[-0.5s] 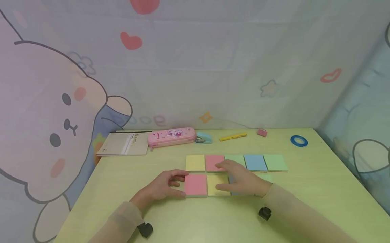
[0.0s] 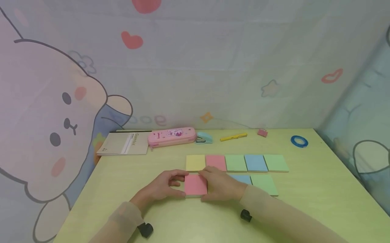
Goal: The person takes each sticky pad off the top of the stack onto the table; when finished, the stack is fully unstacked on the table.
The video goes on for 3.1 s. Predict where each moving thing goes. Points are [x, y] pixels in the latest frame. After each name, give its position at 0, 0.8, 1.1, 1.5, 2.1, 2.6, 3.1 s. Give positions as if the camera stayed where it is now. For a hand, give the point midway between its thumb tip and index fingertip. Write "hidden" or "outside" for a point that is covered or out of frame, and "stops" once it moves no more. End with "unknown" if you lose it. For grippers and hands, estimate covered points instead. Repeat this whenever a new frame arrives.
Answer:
pink sticky pad: [196, 185] [224, 173] [258, 169] [287, 177] [290, 184] stops
right hand: [198, 182] [225, 169] [256, 167] [283, 175] [284, 181] stops

